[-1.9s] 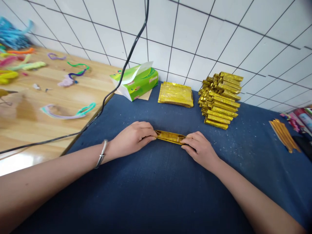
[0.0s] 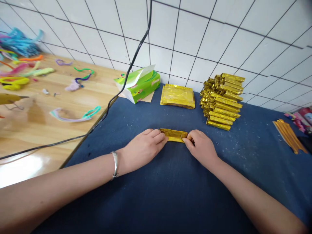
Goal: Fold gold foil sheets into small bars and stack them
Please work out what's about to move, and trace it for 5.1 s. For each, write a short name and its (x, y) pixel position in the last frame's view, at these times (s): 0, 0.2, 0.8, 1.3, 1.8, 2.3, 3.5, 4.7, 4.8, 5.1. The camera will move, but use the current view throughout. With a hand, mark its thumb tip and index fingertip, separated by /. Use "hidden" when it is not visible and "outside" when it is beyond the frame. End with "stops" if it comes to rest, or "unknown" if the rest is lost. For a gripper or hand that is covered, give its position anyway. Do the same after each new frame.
left hand: (161, 145)/(168, 141) (160, 147)/(167, 143) (158, 148)/(167, 141) (164, 147)/(167, 136) (167, 139)/(174, 131) (172, 128)/(180, 134) (159, 133)/(161, 135) (162, 133)/(163, 133) (161, 132)/(163, 133) (160, 131)/(160, 134)
right hand: (186, 139)/(190, 142) (183, 144)/(178, 140) (185, 151)/(178, 145) (175, 175)/(167, 164) (166, 177)/(162, 169) (191, 142)/(186, 128) (188, 138)/(184, 139) (186, 137)/(184, 136) (186, 136)/(185, 137) (186, 136)/(186, 139)

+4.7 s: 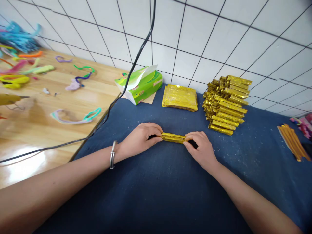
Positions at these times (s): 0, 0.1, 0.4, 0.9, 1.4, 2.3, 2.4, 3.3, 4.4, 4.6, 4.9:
folded gold foil strip: (173, 138) (173, 138) (173, 138) (173, 138) (173, 139) (173, 138) (173, 137) (173, 137) (171, 139) (175, 142) (194, 135)
left hand: (162, 139)/(163, 139) (162, 138)/(163, 139) (161, 136)/(160, 139) (160, 137)/(162, 134) (160, 142)/(165, 139) (159, 141)/(162, 139) (159, 139)/(162, 139) (161, 137)/(163, 136) (161, 138)/(160, 137) (170, 143)/(169, 139) (193, 137)/(189, 135)
right hand: (187, 142)/(185, 142) (187, 142)/(185, 143) (187, 141)/(187, 144) (187, 142)/(186, 139) (185, 146)/(182, 141) (187, 144)/(184, 143) (187, 142)/(184, 142) (186, 143)/(184, 142) (183, 144)/(182, 142) (186, 145)/(184, 143) (196, 136)/(194, 135)

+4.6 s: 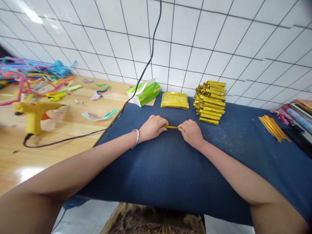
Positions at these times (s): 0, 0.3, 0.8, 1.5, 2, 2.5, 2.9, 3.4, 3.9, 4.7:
folded gold foil strip: (172, 127) (186, 122) (188, 119) (188, 121) (184, 119) (184, 117) (183, 117) stops
left hand: (168, 128)/(167, 127) (185, 122)/(182, 122) (187, 119)/(185, 118) (187, 121)/(186, 121) (181, 117)/(183, 118) (178, 114)/(181, 117) (178, 114)/(180, 115) (178, 115)/(176, 114) (175, 111)/(176, 112) (175, 109)/(175, 110)
right hand: (180, 128)/(179, 129) (187, 122)/(186, 123) (191, 120)/(190, 122) (190, 122)/(189, 124) (190, 122)/(188, 123) (190, 122)/(188, 122) (189, 122)/(187, 120) (189, 122)/(189, 120) (191, 120)/(188, 117) (189, 121)/(192, 126)

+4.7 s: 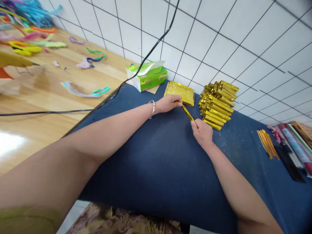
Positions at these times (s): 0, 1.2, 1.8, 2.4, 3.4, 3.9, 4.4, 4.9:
folded gold foil strip: (188, 113) (189, 116) (190, 121) hidden (193, 120) stops
left hand: (181, 105)/(180, 106) (184, 115)/(196, 102) (187, 115)/(183, 116) (193, 120)/(188, 120) (189, 120)/(187, 121) (189, 121)/(188, 122) (187, 118)/(193, 118) (186, 118)/(196, 118)

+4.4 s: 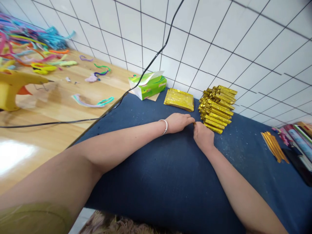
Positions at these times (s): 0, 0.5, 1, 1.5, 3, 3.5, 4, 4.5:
left hand: (186, 123)/(193, 123) (185, 122)/(195, 122) (186, 121)/(193, 120) (190, 120)/(189, 120) (190, 126)/(187, 127) (188, 124)/(187, 126) (189, 125)/(188, 124) (187, 123)/(187, 123)

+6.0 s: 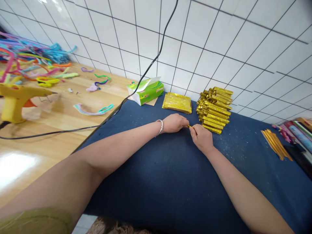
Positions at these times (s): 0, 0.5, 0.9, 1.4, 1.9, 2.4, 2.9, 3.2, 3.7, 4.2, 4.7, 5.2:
left hand: (187, 127)/(186, 127) (187, 129)/(186, 130) (184, 122)/(184, 123) (184, 125)/(183, 126) (183, 121)/(182, 121) (186, 128)/(185, 128) (183, 124)/(185, 126) (184, 124)/(185, 125) (185, 128)/(181, 126) (183, 126)/(181, 126) (185, 128)/(183, 125) (186, 126)/(184, 126)

